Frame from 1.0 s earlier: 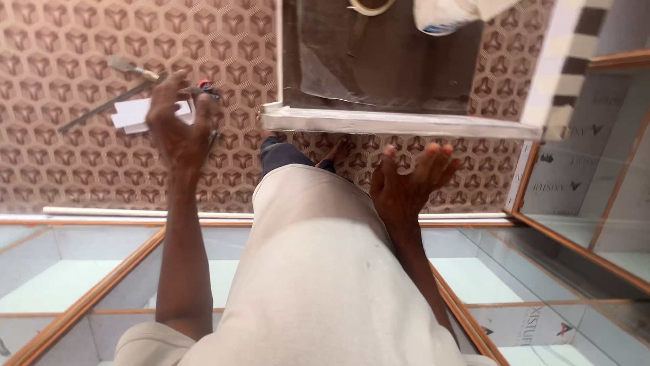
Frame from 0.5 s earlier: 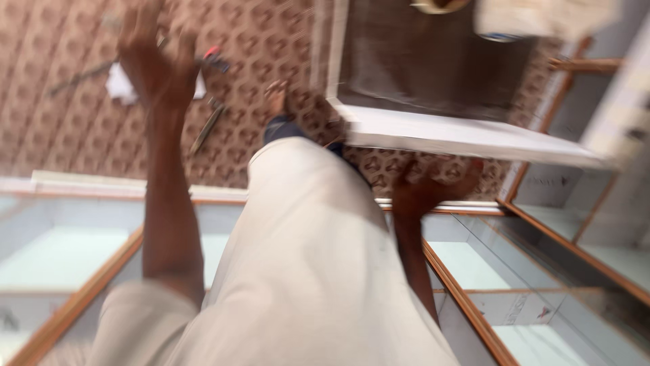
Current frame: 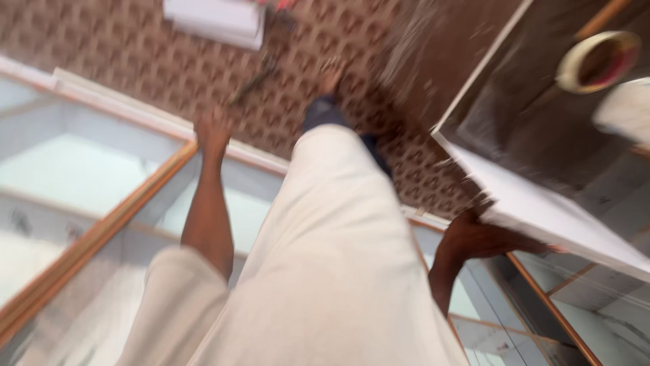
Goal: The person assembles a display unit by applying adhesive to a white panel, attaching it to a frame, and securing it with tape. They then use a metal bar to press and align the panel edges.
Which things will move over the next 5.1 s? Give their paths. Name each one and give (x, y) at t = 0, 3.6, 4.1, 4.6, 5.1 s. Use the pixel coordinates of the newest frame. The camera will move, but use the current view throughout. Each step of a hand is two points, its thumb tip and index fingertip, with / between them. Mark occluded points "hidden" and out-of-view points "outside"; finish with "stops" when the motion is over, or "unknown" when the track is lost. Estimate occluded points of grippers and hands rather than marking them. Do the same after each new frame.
left hand: (235, 108)/(224, 95) outside outside unknown
right hand: (482, 199)/(531, 208) (487, 246)/(515, 209) (475, 247)/(512, 231) (450, 232)/(478, 216) (491, 231)/(532, 217)

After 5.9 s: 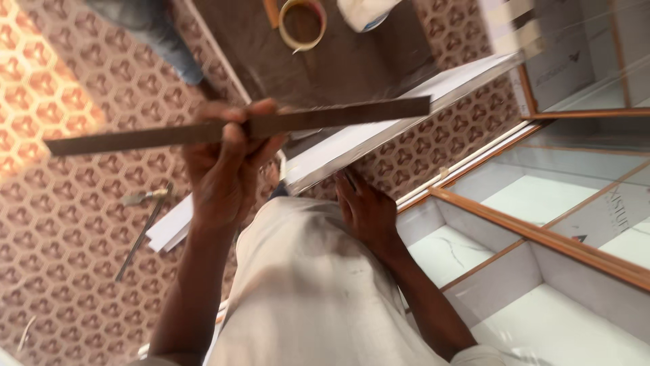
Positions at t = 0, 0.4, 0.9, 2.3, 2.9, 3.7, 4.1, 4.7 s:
dark brown edge strip: (244, 127) (342, 135) (440, 118) (425, 113) (411, 119) (405, 123) (378, 149) (385, 137)
left hand: (233, 128)/(243, 118) (353, 134)/(360, 119) (431, 133)/(423, 124) (411, 127)/(412, 111) (397, 129)/(413, 110) (429, 135)/(435, 115) (318, 211)/(305, 204) (304, 192)/(303, 181)
right hand: (343, 191)/(347, 175) (480, 153)/(553, 112) (577, 124)/(647, 58) (505, 71)/(545, 15) (511, 73)/(529, 15) (410, 150)/(417, 121) (306, 192)/(295, 170) (309, 189)/(310, 156)

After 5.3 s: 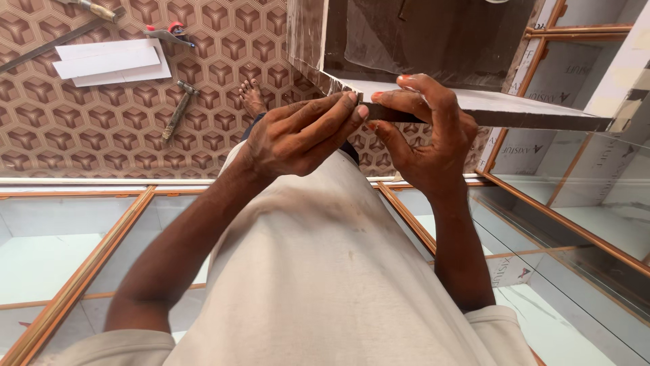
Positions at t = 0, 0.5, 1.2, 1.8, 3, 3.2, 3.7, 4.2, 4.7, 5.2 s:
dark brown edge strip: (484, 118) (493, 118) (474, 117) (462, 115) (621, 122) stops
roll of masking tape: outside outside outside outside (523, 84) (562, 214) (607, 208) (603, 171) (586, 161) (544, 147)
left hand: (347, 125)/(363, 106) (353, 123)/(362, 105) (312, 117)/(318, 119) (314, 121)/(316, 125) (509, 69)/(517, 66) (540, 193)/(536, 201) (638, 200)/(616, 183) (643, 119)/(649, 108) (610, 103)/(610, 92) (586, 110)/(576, 107)
right hand: (367, 123)/(406, 82) (382, 127)/(405, 98) (594, 154)/outside (621, 148)/outside (586, 231)/(631, 237) (549, 239)/(612, 254) (565, 236)/(604, 245) (599, 151)/(581, 152) (594, 142)/(556, 146) (547, 134)/(543, 133)

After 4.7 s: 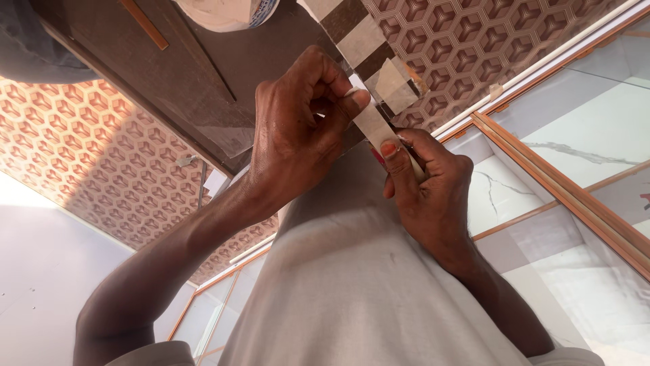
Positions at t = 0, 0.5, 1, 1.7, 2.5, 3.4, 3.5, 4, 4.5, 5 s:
roll of masking tape: (402, 163) (390, 133) (407, 130) (408, 139) (406, 141) (458, 103) (465, 114) (332, 276) (328, 241) (350, 160)
left hand: (360, 94)/(337, 96) (367, 101)/(354, 106) (363, 104)/(344, 98) (382, 127)/(355, 121) (385, 114)/(359, 104) (367, 137)/(345, 117) (363, 135)/(345, 116) (341, 266)/(337, 231) (311, 146)/(294, 152) (329, 115)/(310, 126)
right hand: (382, 146)/(381, 149) (383, 125)/(373, 132) (375, 122)/(370, 122) (379, 119)/(373, 134) (407, 105)/(392, 102) (401, 122)/(465, 69) (420, 125)/(473, 79) (366, 283)/(346, 228) (341, 183)/(362, 146) (359, 141)/(355, 152)

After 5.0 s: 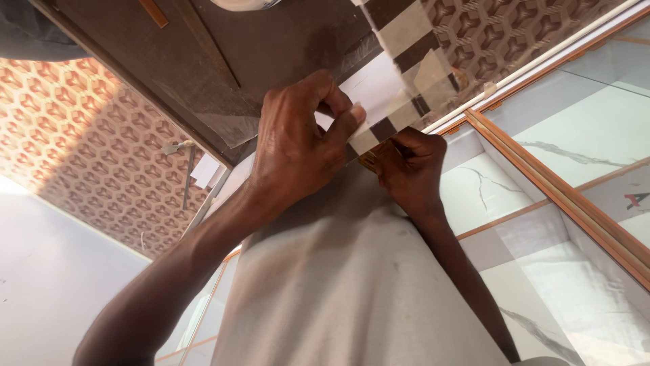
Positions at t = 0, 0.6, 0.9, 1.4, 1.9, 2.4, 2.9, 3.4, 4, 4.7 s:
roll of masking tape: (376, 160) (384, 147) (379, 152) (360, 170) (347, 255) (355, 199) (360, 171) (355, 175) (361, 202) (332, 233)
left hand: (357, 111)/(336, 122) (376, 154)/(360, 130) (374, 148)/(351, 137) (370, 127)/(362, 132) (342, 249)/(319, 244) (319, 136)/(290, 148) (332, 137)/(298, 153) (340, 169)/(318, 153) (322, 202)/(306, 159) (285, 178)/(257, 185)
right hand: (379, 139)/(374, 151) (371, 136)/(367, 139) (373, 133)/(366, 138) (380, 134)/(367, 133) (343, 281)/(364, 213) (343, 179)/(354, 171) (348, 158)/(342, 165) (343, 154)/(339, 160) (360, 207)/(357, 177) (318, 208)/(326, 191)

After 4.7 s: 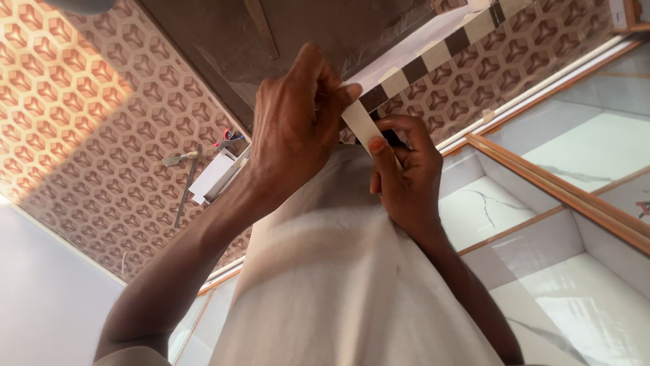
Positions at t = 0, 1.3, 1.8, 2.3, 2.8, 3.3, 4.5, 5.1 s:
roll of masking tape: (389, 161) (368, 135) (352, 156) (367, 184) (344, 192) (336, 160) (332, 165) (359, 186)
left hand: (352, 85)/(324, 88) (358, 121)/(353, 79) (358, 109)/(348, 99) (346, 203)/(329, 151) (306, 118)/(283, 123) (308, 106)/(286, 111) (325, 138)/(304, 131) (311, 189)/(293, 138)
right hand: (372, 138)/(375, 131) (360, 114)/(354, 121) (373, 114)/(359, 114) (366, 213)/(367, 161) (331, 176)/(348, 150) (333, 142)/(332, 153) (329, 134)/(327, 139) (352, 189)/(347, 166)

